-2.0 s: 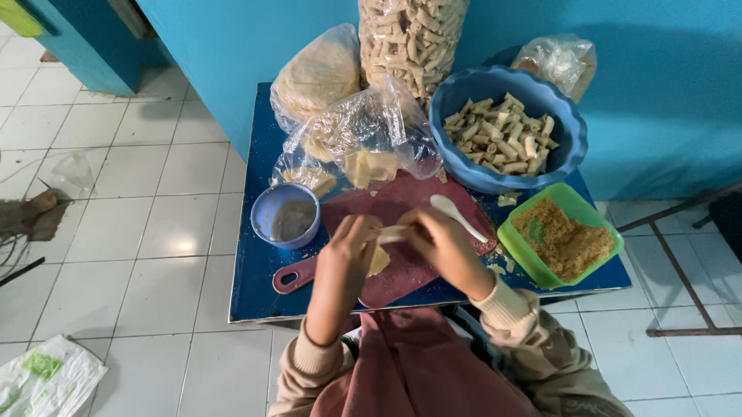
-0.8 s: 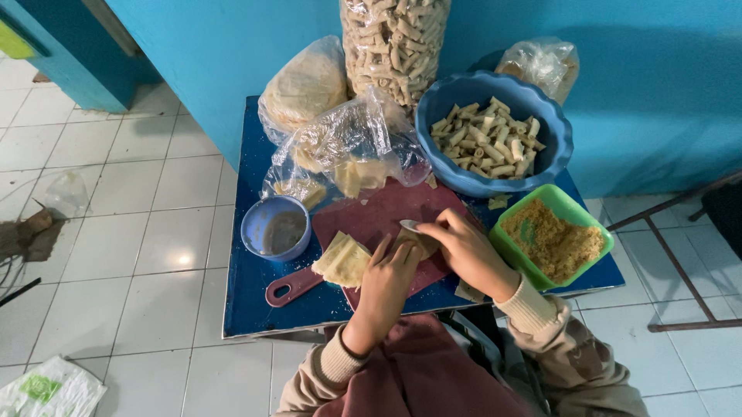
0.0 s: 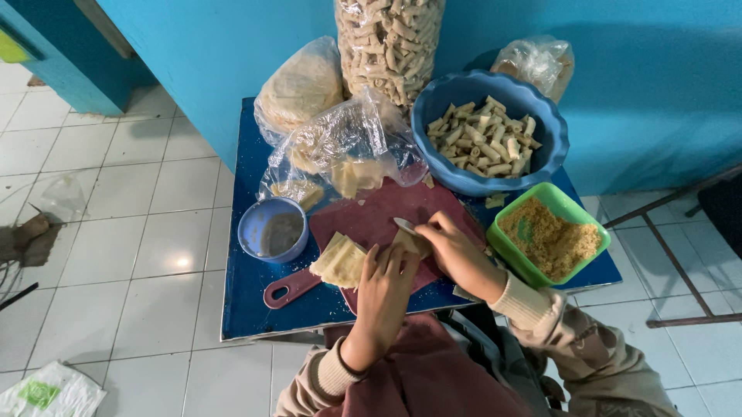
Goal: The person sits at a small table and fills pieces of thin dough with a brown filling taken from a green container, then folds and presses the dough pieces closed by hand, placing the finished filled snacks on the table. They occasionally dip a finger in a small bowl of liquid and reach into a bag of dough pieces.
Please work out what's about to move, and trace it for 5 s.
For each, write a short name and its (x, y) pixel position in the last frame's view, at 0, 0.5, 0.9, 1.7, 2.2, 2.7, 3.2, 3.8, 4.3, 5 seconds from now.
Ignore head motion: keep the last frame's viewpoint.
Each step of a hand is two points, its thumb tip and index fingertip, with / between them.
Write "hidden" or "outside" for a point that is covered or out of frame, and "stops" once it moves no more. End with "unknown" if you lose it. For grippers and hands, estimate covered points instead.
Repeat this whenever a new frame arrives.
white plastic spoon: (410, 227) (416, 221) (414, 227) (439, 203) (441, 210) stops
left hand: (405, 275)/(413, 252) (404, 274)/(412, 254) (405, 275)/(412, 255) (403, 274)/(411, 256) (403, 276)/(410, 255) (481, 277)/(502, 242) (396, 269)/(398, 249) (383, 258)/(372, 251) (391, 252)/(385, 245) (404, 251)/(402, 237)
right hand: (433, 244)/(417, 228) (441, 236)/(419, 222) (427, 246)/(414, 225) (446, 222)/(439, 210) (531, 214)/(529, 212) (504, 233)/(502, 226) (526, 225)/(524, 223) (411, 243)/(413, 236) (409, 249)/(411, 243) (430, 241)/(433, 232)

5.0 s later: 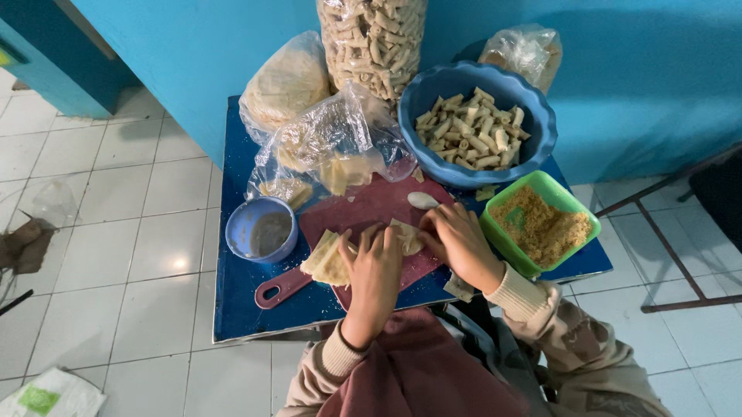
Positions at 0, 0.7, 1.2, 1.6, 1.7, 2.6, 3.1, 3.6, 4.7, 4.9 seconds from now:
thin dough wrapper: (406, 237) (402, 235) (401, 235) (400, 233) (400, 232) (401, 236) (399, 238) (399, 238) (399, 224) (394, 225)
left hand: (397, 246)/(395, 232) (402, 244)/(394, 227) (396, 260)/(398, 244) (393, 252)/(394, 237) (395, 248)/(393, 237) (398, 244)/(395, 232) (399, 251)/(394, 242) (391, 243)/(389, 229) (389, 244)/(387, 217) (368, 249)/(371, 215)
right hand: (422, 235)/(426, 226) (412, 248)/(410, 233) (422, 256)/(408, 242) (411, 257)/(407, 236) (413, 247)/(407, 233) (415, 246)/(408, 237) (420, 248)/(408, 236) (411, 243)/(405, 230) (412, 239)/(400, 224) (402, 233)/(397, 223)

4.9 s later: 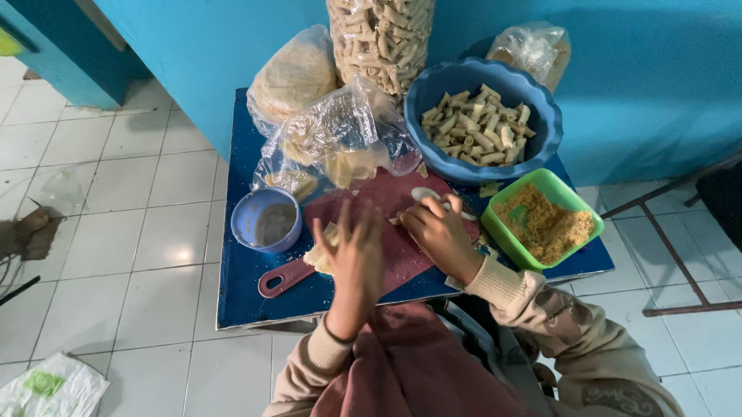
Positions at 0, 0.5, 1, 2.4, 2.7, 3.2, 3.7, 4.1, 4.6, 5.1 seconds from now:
white plastic spoon: (434, 198) (434, 198) (434, 198) (434, 198) (434, 198) (434, 198) (434, 198) (434, 198) (415, 199) hidden
small blue bowl: (267, 220) (267, 220) (267, 220) (267, 220) (267, 220) (267, 220) (267, 220) (267, 220) (276, 210) (363, 224)
stack of dough sheets: (323, 250) (347, 248) (350, 248) (452, 185) (367, 238) (338, 246) (334, 243) (308, 249) stops
left hand: (371, 244)/(375, 210) (352, 254)/(348, 229) (349, 259)/(332, 227) (327, 264)/(332, 224) (324, 260)/(329, 226) (335, 259)/(337, 238) (352, 268)/(345, 252) (336, 255)/(329, 244) (315, 222)/(231, 200) (384, 245)/(346, 215)
right hand: (405, 228)/(400, 218) (408, 229)/(402, 223) (430, 196)/(413, 165) (458, 209)/(455, 199) (367, 242)/(362, 217) (386, 243)/(369, 214) (401, 250)/(386, 227) (408, 239)/(390, 223) (426, 206)/(421, 190) (394, 221)/(388, 201)

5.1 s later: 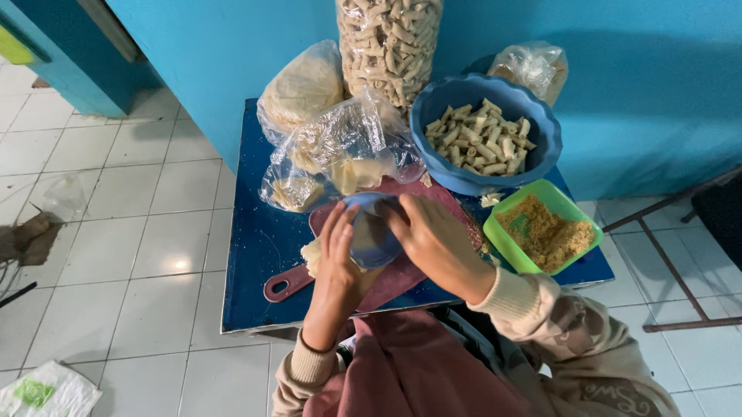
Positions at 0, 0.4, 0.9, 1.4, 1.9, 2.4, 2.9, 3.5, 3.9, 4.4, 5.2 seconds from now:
white plastic spoon: hidden hidden hidden (386, 254) (388, 242) (375, 243) (386, 244) (391, 262) (431, 225) (450, 225) (458, 231)
small blue bowl: (369, 231) (372, 231) (374, 230) (374, 225) (366, 227) (373, 227) (370, 228) (369, 226) (304, 211) (276, 221) (276, 222)
stack of dough sheets: (314, 255) (314, 255) (314, 255) (314, 255) (314, 255) (314, 255) (314, 255) (314, 255) (314, 255) (314, 255) (333, 248)
left hand: (387, 253)/(351, 222) (385, 267)/(368, 246) (373, 258)/(375, 248) (377, 252)/(365, 242) (383, 250)/(347, 242) (366, 246)/(361, 233) (363, 258)/(361, 255) (369, 256)/(364, 248) (333, 232)/(259, 208) (315, 236)/(240, 213) (359, 279)/(351, 261)
right hand: (397, 229)/(392, 210) (401, 253)/(378, 232) (414, 258)/(391, 235) (404, 259)/(383, 255) (410, 248)/(389, 244) (397, 263)/(379, 249) (416, 263)/(387, 239) (411, 260)/(392, 259) (443, 238)/(431, 224) (456, 235)/(456, 221) (426, 260)/(410, 239)

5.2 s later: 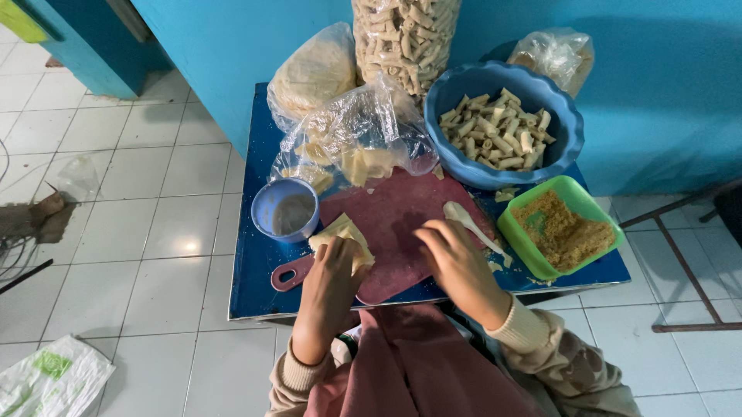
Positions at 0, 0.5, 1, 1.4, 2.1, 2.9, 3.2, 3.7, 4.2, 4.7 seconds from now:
white plastic spoon: (470, 225) (470, 225) (470, 225) (451, 212) (436, 211) (428, 218) (449, 198) (458, 211) stops
thin dough wrapper: hidden (351, 245) (323, 233) (378, 212) (425, 234) (419, 234) stops
left hand: (367, 270)/(359, 252) (350, 256)/(354, 251) (303, 223)/(303, 218) (381, 219)/(382, 212) (413, 268)/(424, 243) (414, 266)/(424, 244) (416, 266)/(424, 245) (414, 267)/(422, 247) (397, 250)/(391, 239) (406, 244)/(396, 237)
right hand: (435, 253)/(419, 231) (384, 277)/(366, 254) (384, 275)/(361, 253) (464, 224)/(460, 204) (452, 229)/(429, 212) (431, 232)/(432, 227) (461, 222)/(455, 210) (471, 234)/(468, 225) (536, 245)/(554, 256) (533, 240)/(530, 231)

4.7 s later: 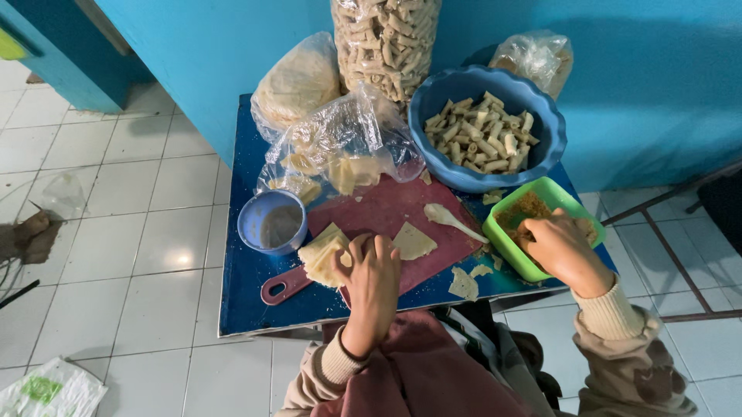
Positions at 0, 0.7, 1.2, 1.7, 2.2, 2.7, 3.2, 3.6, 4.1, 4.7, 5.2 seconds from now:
left hand: (397, 250)/(387, 243) (406, 258)/(390, 234) (406, 253)/(392, 235) (401, 249)/(394, 233) (405, 251)/(403, 243) (409, 252)/(406, 240) (410, 252)/(400, 245) (405, 258)/(405, 247) (407, 241)/(401, 239) (403, 246)/(400, 232) (396, 242)/(399, 226)
right hand: (524, 239)/(521, 230) (408, 245)/(412, 239) (408, 249)/(409, 239) (421, 241)/(423, 231) (430, 242)/(436, 235) (426, 242)/(430, 233) (424, 250)/(418, 242) (418, 263)/(414, 249) (419, 244)/(418, 234) (426, 254)/(415, 235) (424, 242)/(418, 229)

